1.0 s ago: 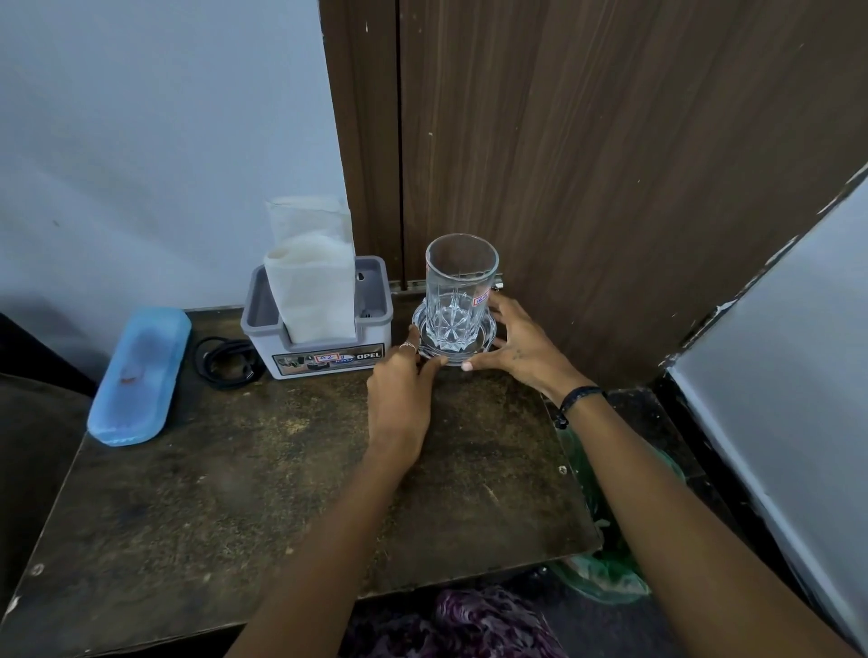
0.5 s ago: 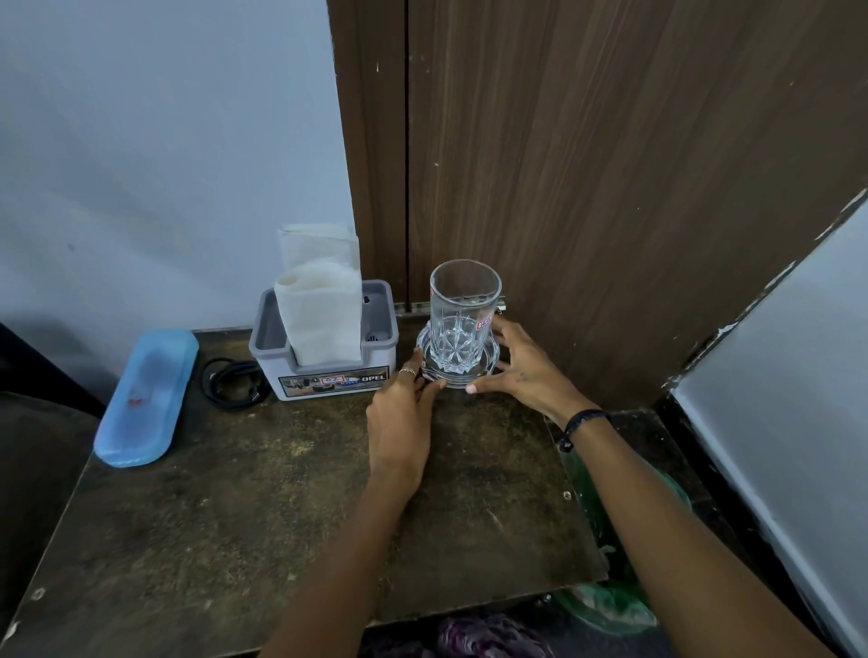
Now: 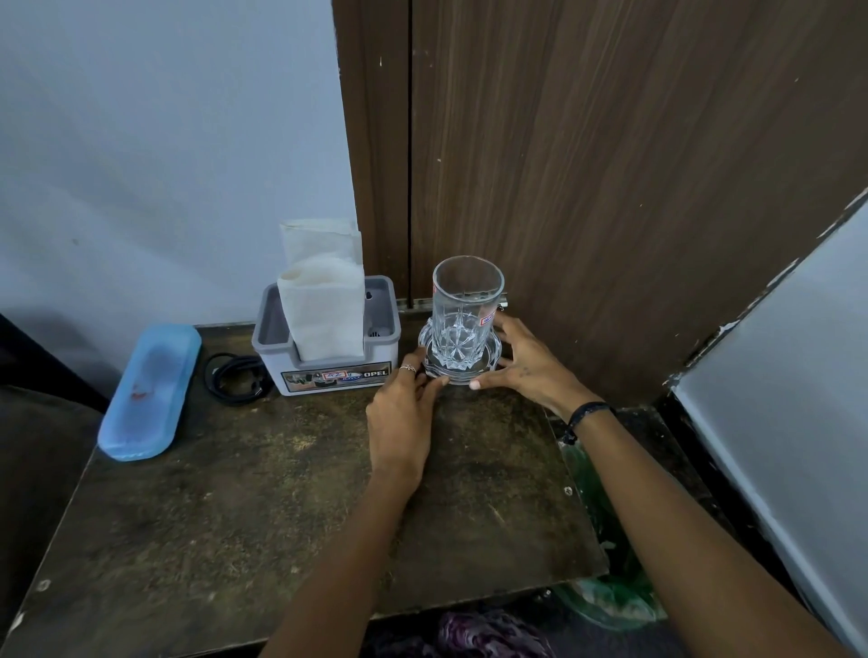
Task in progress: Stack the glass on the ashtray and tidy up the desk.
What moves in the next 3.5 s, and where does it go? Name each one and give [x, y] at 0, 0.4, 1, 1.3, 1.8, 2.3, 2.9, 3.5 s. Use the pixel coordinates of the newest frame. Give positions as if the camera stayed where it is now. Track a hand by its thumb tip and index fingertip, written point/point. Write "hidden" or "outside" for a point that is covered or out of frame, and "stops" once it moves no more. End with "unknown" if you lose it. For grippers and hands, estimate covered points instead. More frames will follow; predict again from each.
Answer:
blue plastic case: [151, 392] [151, 392] [151, 392] [151, 392] [151, 392] [160, 379] [165, 373] [165, 373]
coiled black cable: [236, 379] [236, 379] [236, 379] [236, 379] [236, 379] [233, 376] [210, 384] [212, 397]
left hand: [440, 373]/[421, 339] [432, 420]/[422, 381] [307, 381]/[265, 341] [314, 387]/[280, 347] [194, 429]/[173, 392] [178, 415]/[122, 375] [197, 437]/[163, 392] [351, 503]/[345, 458]
right hand: [466, 384]/[475, 313] [461, 390]/[514, 335] [364, 377]/[381, 349] [372, 384]/[392, 354] [258, 432]/[274, 415] [239, 398]/[229, 386] [217, 407]/[223, 401] [367, 495]/[375, 440]

